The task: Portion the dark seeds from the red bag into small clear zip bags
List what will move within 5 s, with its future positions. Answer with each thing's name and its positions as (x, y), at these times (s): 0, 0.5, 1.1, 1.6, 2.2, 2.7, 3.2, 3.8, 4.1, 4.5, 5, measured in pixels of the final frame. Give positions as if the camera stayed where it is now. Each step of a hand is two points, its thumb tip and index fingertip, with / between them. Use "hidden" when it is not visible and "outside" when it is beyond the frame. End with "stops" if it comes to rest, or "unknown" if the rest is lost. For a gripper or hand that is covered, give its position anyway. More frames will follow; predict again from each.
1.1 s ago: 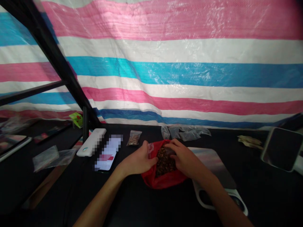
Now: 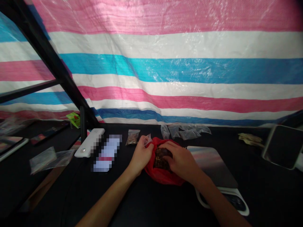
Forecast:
small clear zip bag: (148, 140) (150, 143) (154, 149) (154, 148) (154, 149) (155, 148) (157, 150) (157, 149) (158, 149) (157, 153) (147, 144)
small clear plastic scoop cup: (164, 153) (163, 146) (161, 148) (160, 146) (160, 148) (161, 147) (162, 148) (161, 147) (161, 146) (162, 151) (165, 154)
left hand: (152, 144)/(152, 143) (148, 146)/(153, 137) (156, 152)/(157, 145) (162, 152)/(159, 144) (163, 152)/(161, 144) (164, 151)/(161, 144) (163, 154)/(163, 140) (166, 157)/(168, 143) (163, 155)/(165, 145) (163, 157)/(165, 149) (151, 147)/(147, 144)
right hand: (166, 157)/(158, 149) (166, 151)/(162, 141) (165, 150)/(156, 142) (164, 150)/(158, 143) (165, 150)/(156, 144) (165, 150)/(159, 145) (162, 155)/(156, 145) (166, 152)/(158, 148) (168, 154)/(159, 149) (163, 155)/(158, 148) (169, 153)/(158, 148)

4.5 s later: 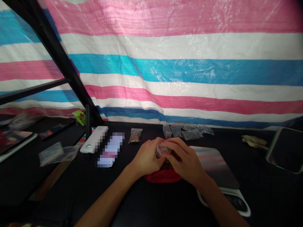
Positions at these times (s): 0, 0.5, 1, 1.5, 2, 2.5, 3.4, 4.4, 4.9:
small clear zip bag: (159, 151) (150, 141) (143, 169) (140, 167) (138, 164) (135, 164) (144, 150) (155, 150) (155, 151)
small clear plastic scoop cup: (164, 149) (168, 152) (163, 155) (159, 157) (160, 154) (161, 151) (163, 144) (160, 146) (161, 151)
red plastic bag of dark seeds: (163, 165) (163, 165) (164, 162) (161, 160) (161, 159) (160, 160) (162, 161) stops
left hand: (165, 155)/(167, 147) (153, 145)/(150, 142) (154, 168)/(147, 169) (149, 164)/(142, 165) (146, 164)/(142, 165) (146, 162)/(139, 163) (146, 151)/(146, 147) (162, 154)/(160, 145) (158, 154)/(160, 149)
right hand: (165, 153)/(161, 145) (171, 152)/(160, 146) (172, 162)/(161, 159) (161, 159)/(157, 153) (164, 157)/(158, 151) (165, 160)/(158, 154) (168, 147)/(163, 140) (164, 152)/(155, 149) (158, 156)/(157, 147)

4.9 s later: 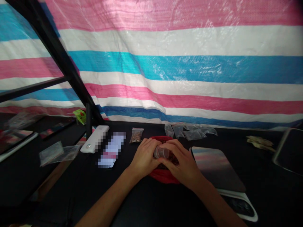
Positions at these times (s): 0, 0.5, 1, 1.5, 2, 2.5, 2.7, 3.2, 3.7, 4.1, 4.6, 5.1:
small clear zip bag: (157, 152) (156, 151) (154, 150) (147, 143) (142, 139) (145, 140) (151, 144) (156, 149) (155, 149) (157, 151) (149, 146) (158, 152)
small clear plastic scoop cup: (163, 153) (162, 150) (166, 147) (170, 145) (167, 148) (163, 150) (166, 143) (161, 146) (165, 144) (163, 146) (166, 150) hidden
left hand: (160, 155)/(162, 150) (164, 155)/(163, 147) (165, 151)/(161, 148) (156, 150)/(149, 145) (149, 144)/(146, 140) (150, 141)/(149, 139) (154, 142)/(156, 139) (162, 150)/(161, 144) (162, 149)/(159, 142) (168, 151)/(164, 144) (153, 143)/(152, 132) (162, 155)/(165, 137)
right hand: (161, 157)/(160, 148) (163, 154)/(159, 143) (168, 150)/(165, 141) (176, 148)/(167, 140) (175, 153)/(163, 144) (168, 153)/(161, 146) (170, 147)/(165, 138) (167, 149)/(161, 144) (169, 149)/(168, 143) (173, 151)/(166, 146) (168, 154)/(164, 143) (165, 154)/(162, 155)

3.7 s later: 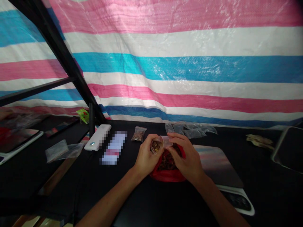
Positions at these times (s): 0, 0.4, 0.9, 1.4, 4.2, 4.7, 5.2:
small clear zip bag: (156, 146) (157, 149) (150, 143) (159, 149) (220, 162) (208, 154) (181, 156)
small clear plastic scoop cup: (166, 141) (164, 143) (167, 148) hidden (166, 149) stops
left hand: (163, 147)/(160, 140) (168, 148)/(165, 142) (154, 140)/(153, 130) (163, 152)/(165, 135) (159, 144)/(162, 141) (156, 139)/(159, 139) (156, 139)/(160, 141)
right hand: (169, 146)/(168, 141) (173, 148)/(166, 143) (168, 151)/(165, 141) (165, 151)/(162, 152) (228, 170)/(221, 150) (205, 159)/(199, 150) (178, 159)/(170, 146)

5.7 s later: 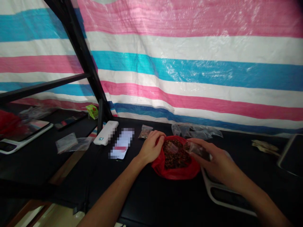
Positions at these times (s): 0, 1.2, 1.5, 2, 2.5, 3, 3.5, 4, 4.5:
small clear zip bag: (196, 150) (225, 165) (225, 165) (222, 162) (195, 157) (193, 158) (208, 156) (225, 164) (225, 164)
right hand: (192, 152)/(188, 142) (256, 161)/(242, 157) (246, 161)/(238, 156) (214, 163)/(211, 150) (192, 159)/(182, 145) (190, 158)/(181, 144) (202, 158)/(196, 145) (235, 157)/(228, 140) (243, 159)/(232, 146)

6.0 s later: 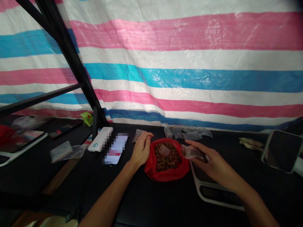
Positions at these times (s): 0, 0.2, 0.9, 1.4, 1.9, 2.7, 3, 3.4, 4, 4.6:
small clear zip bag: (193, 153) (210, 159) (210, 161) (210, 161) (210, 161) (180, 158) (204, 157) (209, 162) (209, 162) (202, 153)
left hand: (149, 136)/(154, 137) (151, 137)/(156, 138) (193, 162)/(194, 163) (187, 159)/(184, 155) (179, 152)/(179, 153) (151, 137)/(153, 139) (150, 137)/(152, 139) (152, 139)/(154, 142) (153, 141)/(156, 143) (160, 149)/(164, 147)
right hand: (191, 156)/(186, 141) (205, 165)/(201, 148) (228, 155)/(224, 147) (233, 154)/(229, 148) (215, 159)/(214, 148) (179, 159)/(172, 151) (199, 160)/(196, 150) (232, 149)/(231, 140) (224, 154)/(219, 149) (195, 155)/(193, 143)

